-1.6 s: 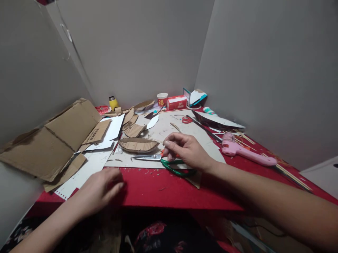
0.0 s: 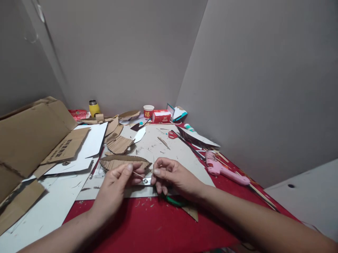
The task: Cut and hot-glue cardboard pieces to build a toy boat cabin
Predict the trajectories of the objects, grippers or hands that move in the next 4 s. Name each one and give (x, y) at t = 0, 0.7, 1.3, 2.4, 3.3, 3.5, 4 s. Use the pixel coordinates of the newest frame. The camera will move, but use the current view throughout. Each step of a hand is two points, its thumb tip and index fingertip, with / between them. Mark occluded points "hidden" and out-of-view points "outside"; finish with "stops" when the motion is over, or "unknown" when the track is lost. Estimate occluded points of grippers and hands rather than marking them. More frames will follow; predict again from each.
thin wooden stick: (139, 175) (151, 190) (153, 198) (147, 197) (145, 207) (145, 210) (151, 195)
left hand: (137, 164)/(143, 167) (154, 184)/(146, 193) (156, 196)/(151, 206) (144, 197)/(139, 208) (147, 222)/(156, 205) (151, 226)/(162, 206) (153, 196)/(149, 204)
right hand: (153, 172)/(155, 172) (154, 197)/(155, 197) (154, 205)/(160, 212) (153, 197)/(156, 203) (148, 212)/(144, 205) (148, 211)/(147, 215) (154, 189)/(156, 193)

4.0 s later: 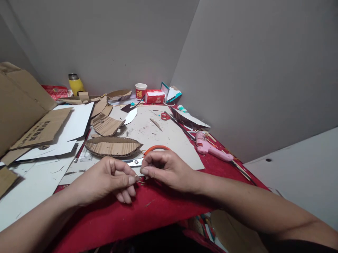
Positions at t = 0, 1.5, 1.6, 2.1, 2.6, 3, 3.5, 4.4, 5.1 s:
scissors with orange and green handles: (142, 160) (142, 160) (142, 160) (142, 160) (142, 160) (142, 160) (142, 160) (141, 166) (149, 173)
thin wooden stick: (139, 177) (137, 179) (137, 179) (123, 186) stops
left hand: (140, 178)/(137, 185) (129, 184)/(130, 195) (128, 186)/(128, 197) (129, 165)/(131, 173) (124, 184)/(124, 192) (122, 184)/(119, 194) (119, 185)/(118, 194) (109, 152)/(101, 168) (69, 124)/(66, 119)
right hand: (142, 170)/(145, 174) (143, 177)/(148, 184) (143, 178)/(148, 185) (144, 162)/(148, 171) (136, 183)/(142, 185) (140, 183)/(144, 185) (134, 187)/(139, 187) (156, 171)/(150, 171) (176, 176)/(164, 167)

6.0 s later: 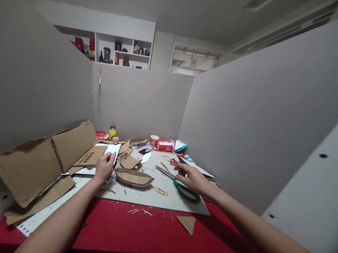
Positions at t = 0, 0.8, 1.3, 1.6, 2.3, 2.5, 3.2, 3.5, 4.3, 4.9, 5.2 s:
cardboard boat hull: (134, 179) (134, 179) (134, 179) (134, 179) (134, 179) (134, 179) (135, 173) (136, 168) (130, 167) stops
left hand: (117, 154)/(115, 150) (144, 160)/(148, 165) (146, 156)/(145, 159) (148, 153)/(146, 155) (144, 160)/(143, 168) (127, 154)/(125, 158) (126, 172)/(126, 163) (128, 160)/(124, 153) (132, 171)/(130, 170) (130, 170)/(130, 166) (130, 172)/(130, 167)
right hand: (177, 174)/(174, 172) (145, 156)/(145, 154) (152, 153)/(147, 148) (162, 154)/(152, 146) (158, 154)/(151, 144) (147, 158)/(144, 156) (141, 179)/(141, 175) (140, 175)/(138, 175) (134, 181)/(132, 178) (132, 180)/(132, 177) (132, 182)/(132, 180)

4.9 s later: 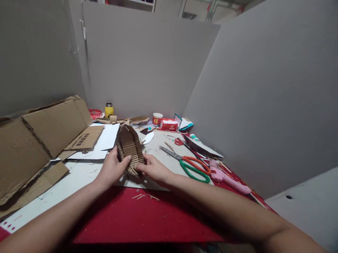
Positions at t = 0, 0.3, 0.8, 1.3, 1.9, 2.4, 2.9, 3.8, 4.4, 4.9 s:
cardboard boat hull: (130, 150) (130, 152) (129, 152) (134, 155) (145, 153) (151, 154) (152, 157) (148, 153) (150, 156) (153, 168)
left hand: (131, 156)/(130, 150) (131, 158)/(131, 152) (131, 157)/(129, 150) (136, 159)/(133, 146) (130, 130)/(133, 121) (134, 127)/(139, 122) (136, 124)/(143, 123) (133, 128)/(140, 125) (140, 141)/(143, 126) (138, 135)/(143, 126)
right hand: (134, 168)/(134, 164) (134, 169)/(134, 168) (133, 169)/(131, 168) (135, 140)/(133, 128) (142, 135)/(136, 125) (146, 131)/(138, 123) (146, 131)/(137, 127) (146, 128)/(140, 123) (150, 137)/(141, 132) (147, 129)/(145, 137)

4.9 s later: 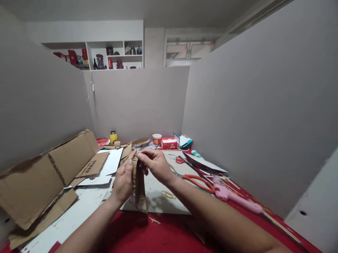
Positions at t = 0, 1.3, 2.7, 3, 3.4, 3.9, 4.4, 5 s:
cardboard boat hull: (138, 184) (131, 197) (133, 195) (135, 196) (132, 193) (136, 195) (129, 176) (131, 180)
left hand: (131, 159)/(137, 151) (138, 160)/(145, 164) (139, 160)/(146, 167) (138, 160)/(143, 157) (135, 159)/(141, 163) (138, 160)/(142, 158) (131, 164)/(130, 156) (125, 159)/(127, 159)
right hand: (136, 154)/(137, 161) (141, 163)/(136, 164) (140, 165)/(135, 161) (139, 166)/(136, 167) (139, 163)/(134, 161) (136, 158)/(136, 164) (136, 156)/(134, 154) (137, 154)/(133, 153)

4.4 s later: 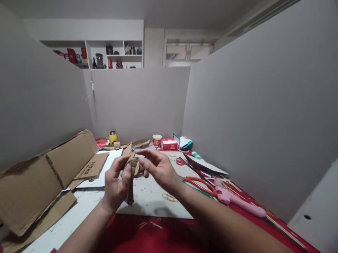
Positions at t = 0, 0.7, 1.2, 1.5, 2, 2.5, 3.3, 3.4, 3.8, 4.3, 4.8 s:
cardboard boat hull: (131, 179) (133, 183) (123, 177) (137, 174) (148, 185) stops
curved cardboard cabin piece with window holes: hidden hidden hidden hidden (136, 167) (136, 167) (136, 167) (136, 167) (132, 150) (129, 187) (135, 195)
left hand: (132, 166)/(131, 158) (127, 161)/(128, 161) unknown
right hand: (138, 159)/(136, 156) (140, 156)/(135, 155) (131, 186)/(130, 187) (147, 186)/(142, 185) (161, 185)/(159, 188) (160, 180)/(157, 178) (148, 226)/(149, 234) (149, 226)/(150, 232) (167, 199)/(168, 202) (170, 207)/(172, 212) (162, 197)/(160, 200)

